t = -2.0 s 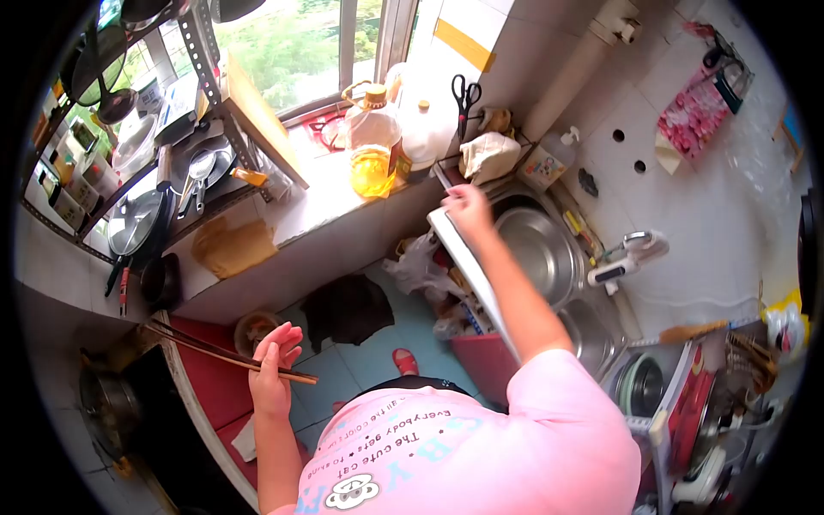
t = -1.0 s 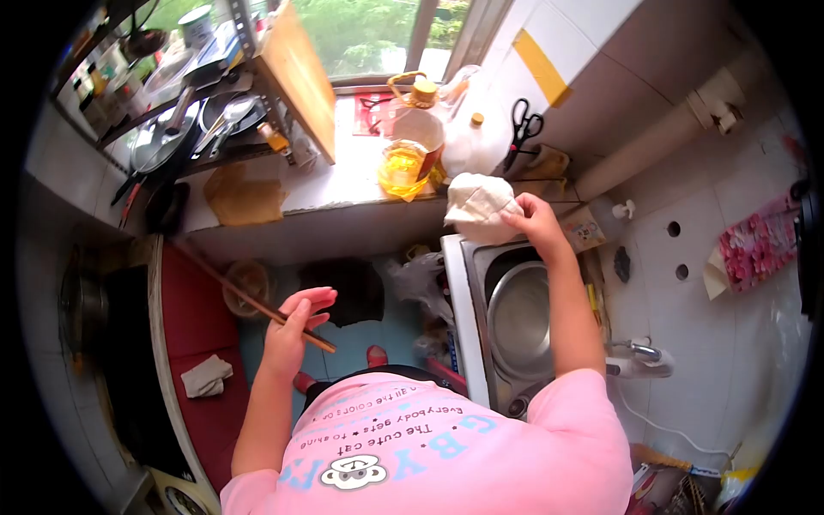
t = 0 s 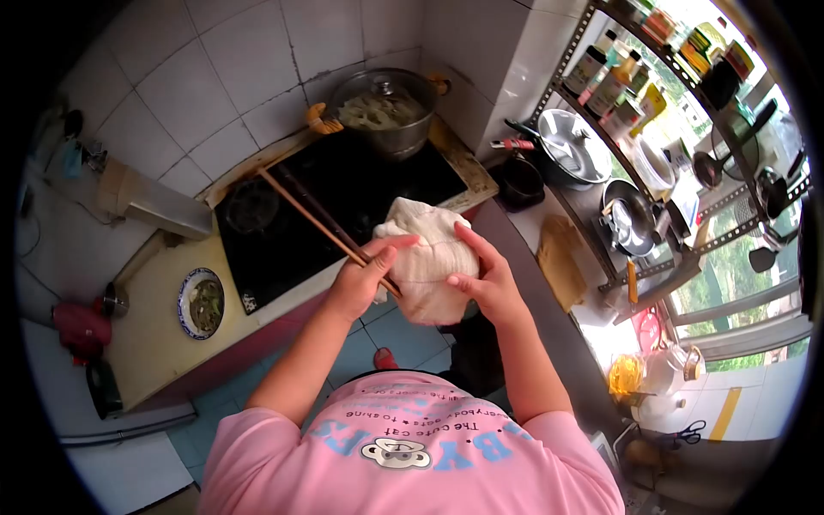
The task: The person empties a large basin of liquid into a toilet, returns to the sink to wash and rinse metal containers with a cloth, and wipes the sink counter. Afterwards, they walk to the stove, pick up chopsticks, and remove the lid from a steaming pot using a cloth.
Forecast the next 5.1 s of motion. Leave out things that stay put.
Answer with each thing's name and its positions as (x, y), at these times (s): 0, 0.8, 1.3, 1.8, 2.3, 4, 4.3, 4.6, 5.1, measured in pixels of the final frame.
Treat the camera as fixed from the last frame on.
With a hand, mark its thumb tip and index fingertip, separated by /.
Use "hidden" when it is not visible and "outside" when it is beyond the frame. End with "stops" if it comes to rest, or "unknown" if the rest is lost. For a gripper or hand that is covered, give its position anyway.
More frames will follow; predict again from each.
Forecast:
pair of long wooden chopsticks: (332, 232) (282, 165) (276, 177) (274, 181) (280, 177) hidden (289, 173) (288, 175) (279, 174)
white cloth with pink trim: (427, 260) (386, 57) (391, 70) (394, 77) (407, 44) (429, 43) (429, 43) (431, 42) (449, 46)
glass pot lid: (380, 99) (380, 99) (380, 99) (387, 100) (388, 58) (412, 50) (413, 51) (414, 48) (433, 40)
left hand: (392, 248)/(413, 240) (323, 148)/(340, 149) (309, 154)/(324, 154) stops
right hand: (453, 269)/(460, 224) (389, 74)/(391, 63) (383, 80)/(374, 60) (378, 78)/(376, 65) (394, 32)/(392, 30) (418, 27)/(414, 27) (417, 28)/(414, 29) (419, 26)/(415, 27) (436, 34)/(432, 34)

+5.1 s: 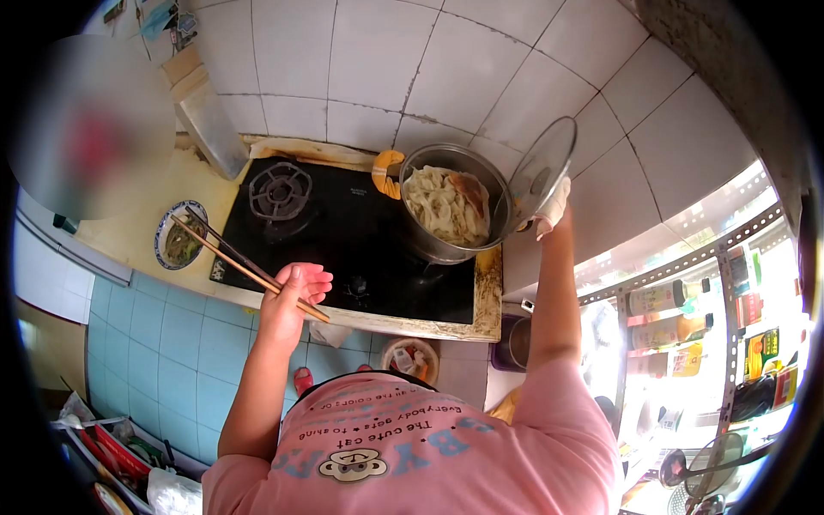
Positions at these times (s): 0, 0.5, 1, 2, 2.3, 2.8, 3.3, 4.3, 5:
pair of long wooden chopsticks: (257, 257) (246, 251) (379, 334) outside outside outside outside outside (203, 431)
white cloth with pink trim: (551, 202) (546, 225) (536, 458) outside outside outside outside hidden hidden
glass pot lid: (542, 175) (544, 208) (542, 413) outside outside outside outside outside hidden
right hand: (550, 180)/(546, 173) (536, 210)/(537, 186) (554, 460)/(575, 423) outside outside outside outside outside (209, 473)/(220, 478)

